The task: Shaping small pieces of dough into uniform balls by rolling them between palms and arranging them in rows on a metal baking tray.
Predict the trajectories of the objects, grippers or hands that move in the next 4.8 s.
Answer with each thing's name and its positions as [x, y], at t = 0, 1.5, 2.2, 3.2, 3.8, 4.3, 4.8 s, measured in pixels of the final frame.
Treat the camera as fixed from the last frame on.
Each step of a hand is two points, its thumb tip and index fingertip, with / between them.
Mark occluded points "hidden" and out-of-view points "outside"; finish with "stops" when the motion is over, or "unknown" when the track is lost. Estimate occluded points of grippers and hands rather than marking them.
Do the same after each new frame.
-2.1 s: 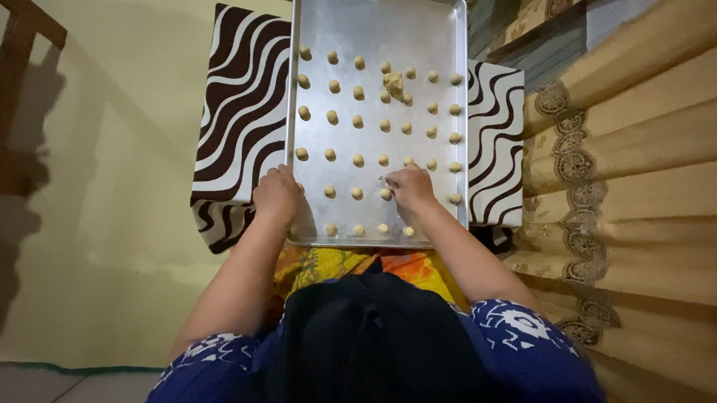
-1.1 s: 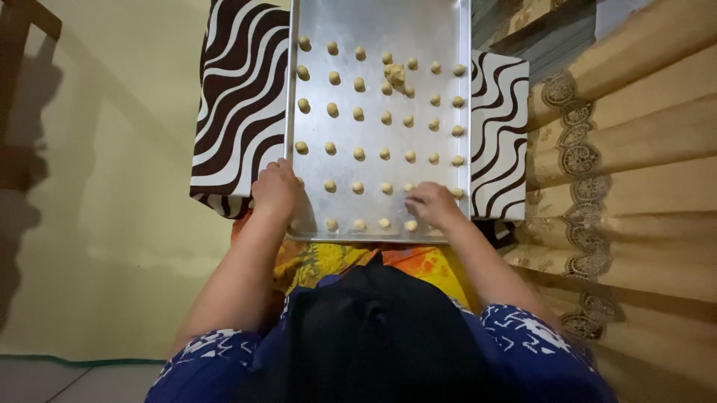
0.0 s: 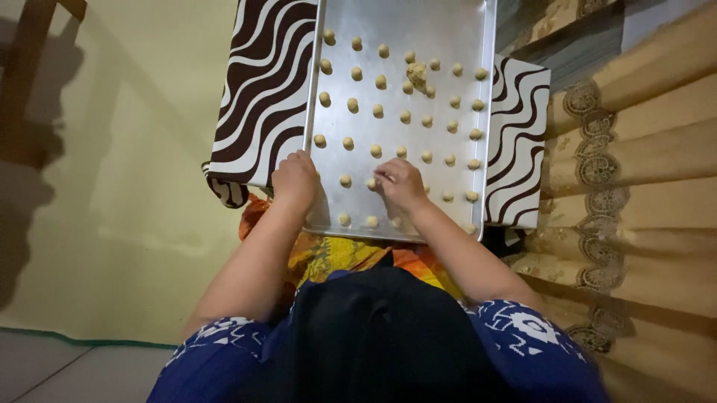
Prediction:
metal baking tray: [400, 103] [400, 103] [400, 103] [398, 114] [419, 110] stops
left hand: [312, 173]/[300, 163] [311, 173]/[299, 156] [307, 174]/[297, 159] [333, 198]/[321, 199] [382, 216]/[378, 214] [340, 101]/[328, 97] [334, 103]/[324, 99]
right hand: [374, 177]/[375, 174] [406, 139]/[404, 133] [407, 107]/[411, 83] [409, 237]/[406, 240] [486, 229]/[487, 227] [474, 230]/[482, 224] [493, 221]/[511, 218]

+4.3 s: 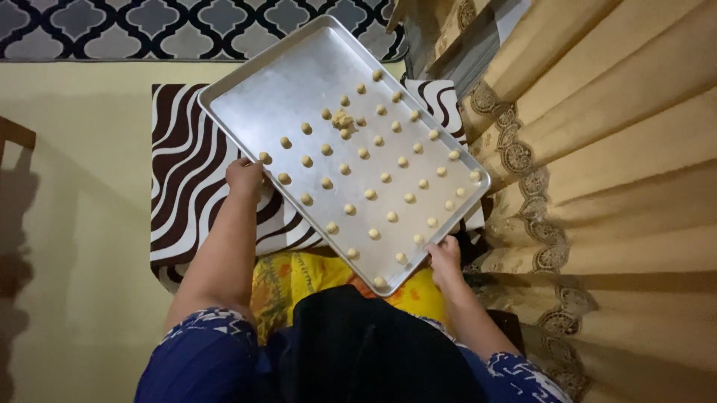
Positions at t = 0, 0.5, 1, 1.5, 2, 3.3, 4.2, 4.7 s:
metal baking tray: [344, 148] [336, 150] [281, 167] [292, 180] [292, 180] [340, 168] [350, 162] [322, 158]
left hand: [263, 162]/[253, 162] [255, 167]/[246, 166] [218, 233]/[205, 237] [273, 261]/[265, 266] [224, 279]/[217, 251] [321, 295]/[314, 290] [235, 199]/[230, 192] [233, 251]/[232, 253]
right hand: [424, 245]/[432, 237] [436, 232]/[452, 224] [414, 201]/[423, 185] [422, 179]/[426, 161] [358, 261]/[358, 261] [427, 181]/[428, 178] [406, 234]/[421, 220] [410, 206]/[416, 186]

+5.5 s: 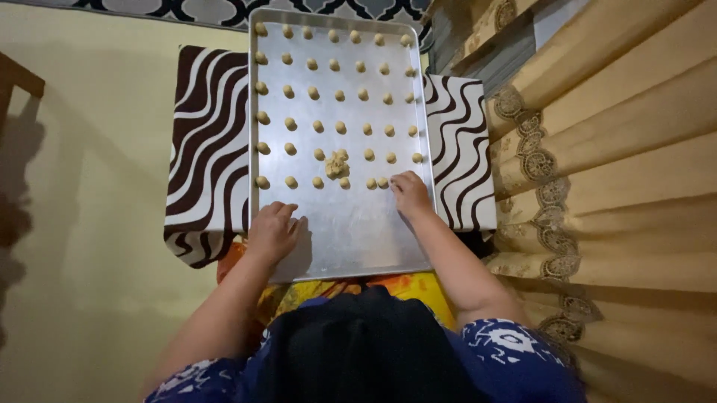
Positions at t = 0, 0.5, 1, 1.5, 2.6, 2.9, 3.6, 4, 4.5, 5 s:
large lump of dough: [336, 166] [336, 166] [336, 166] [326, 160] [350, 234] [353, 233] hidden hidden hidden hidden
small dough ball: [394, 184] [418, 180] stops
small dough ball: hidden hidden hidden hidden hidden [377, 227] [364, 235] [354, 242] [336, 241] [319, 240]
left hand: [298, 221]/[295, 208] [301, 232]/[297, 218] [305, 236]/[298, 228] [306, 239]/[300, 228] [311, 241]/[307, 231] [321, 221]/[314, 212] [357, 205]/[380, 209] [341, 205]/[370, 210] [338, 211]/[341, 202] [277, 209]/[333, 207]
right hand: [395, 185]/[392, 178] [386, 185]/[387, 173] [383, 183]/[388, 173] [318, 167]/[343, 150] [356, 233]/[352, 226] [376, 225]/[375, 220] [362, 244]/[355, 240] [357, 246]/[356, 235] [358, 236]/[356, 227] [354, 238]/[353, 232]

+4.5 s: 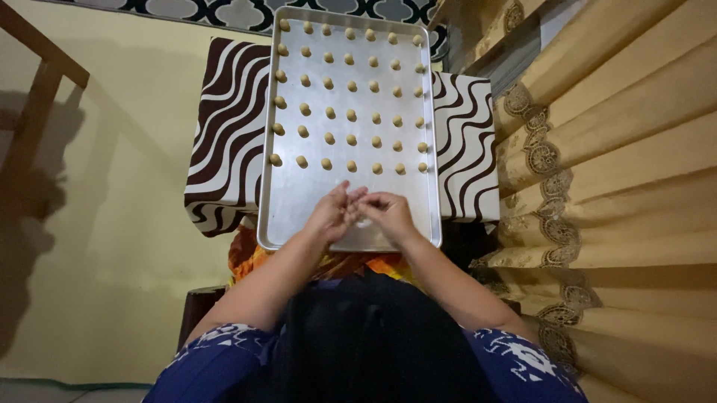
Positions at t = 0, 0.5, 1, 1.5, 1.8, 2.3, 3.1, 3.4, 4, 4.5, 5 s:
small dough ball: [339, 211] [323, 209] hidden hidden hidden hidden hidden hidden hidden hidden hidden
left hand: [343, 187]/[347, 181] [286, 176]/[339, 180] [318, 172]/[361, 187] [327, 169]/[390, 181] [321, 191]/[374, 176] [330, 178]/[383, 191] [319, 190]/[376, 172] [322, 223]/[353, 173] [327, 174]/[357, 198] [337, 170]/[376, 206] [343, 199]/[378, 199]
right hand: [360, 208]/[359, 200] [357, 212]/[356, 208] [327, 251]/[341, 187] [347, 223]/[372, 167] [328, 267]/[336, 202] [336, 246]/[356, 185] [333, 259]/[346, 197] [335, 252]/[353, 188] [335, 239]/[356, 186] [341, 217]/[373, 165] [347, 221]/[375, 167]

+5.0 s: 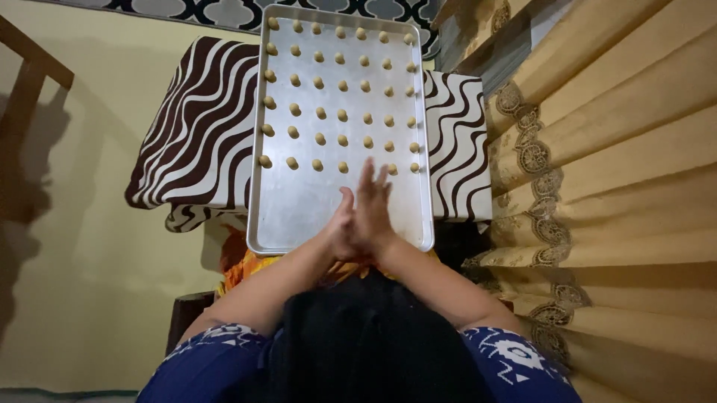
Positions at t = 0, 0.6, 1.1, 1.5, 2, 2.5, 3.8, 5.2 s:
left hand: [335, 200]/[371, 200] [323, 224]/[338, 201] [315, 173]/[376, 185] [318, 176]/[364, 191] [327, 170]/[375, 199] [331, 202]/[362, 197] [323, 171]/[368, 196] [302, 184]/[345, 198]
right hand: [339, 223]/[367, 168] [329, 243]/[355, 185] [354, 210]/[371, 151] [342, 226]/[348, 183] [337, 225]/[363, 169] [336, 217]/[360, 172] [326, 236]/[338, 183] [345, 230]/[335, 220]

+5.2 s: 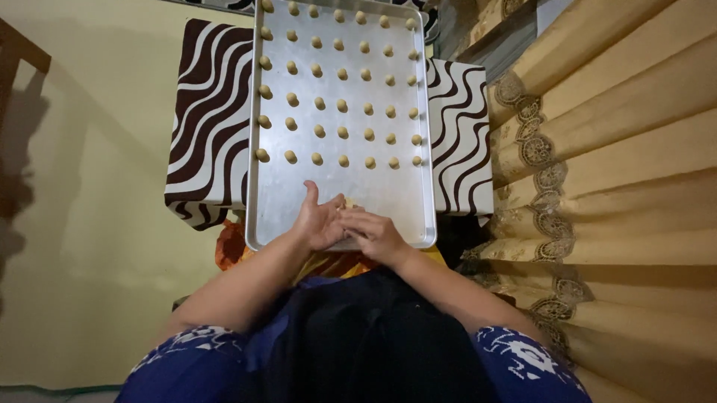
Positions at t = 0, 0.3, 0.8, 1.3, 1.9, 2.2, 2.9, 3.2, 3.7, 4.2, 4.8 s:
left hand: [302, 182]/[346, 195] [289, 175]/[325, 187] [301, 172]/[321, 181] [324, 188]/[324, 194] [325, 189]/[324, 194] [322, 191]/[323, 196] [334, 178]/[360, 192] [320, 170]/[371, 191] [318, 186]/[357, 184] [287, 231]/[298, 184] [278, 166]/[331, 183]
right hand: [347, 229]/[337, 219] [366, 197]/[372, 185] [367, 196]/[379, 177] [348, 210]/[346, 200] [348, 212]/[349, 196] [352, 210]/[349, 203] [339, 219]/[338, 211] [348, 205]/[355, 179] [320, 218]/[349, 163] [301, 232]/[325, 174] [296, 242]/[309, 183]

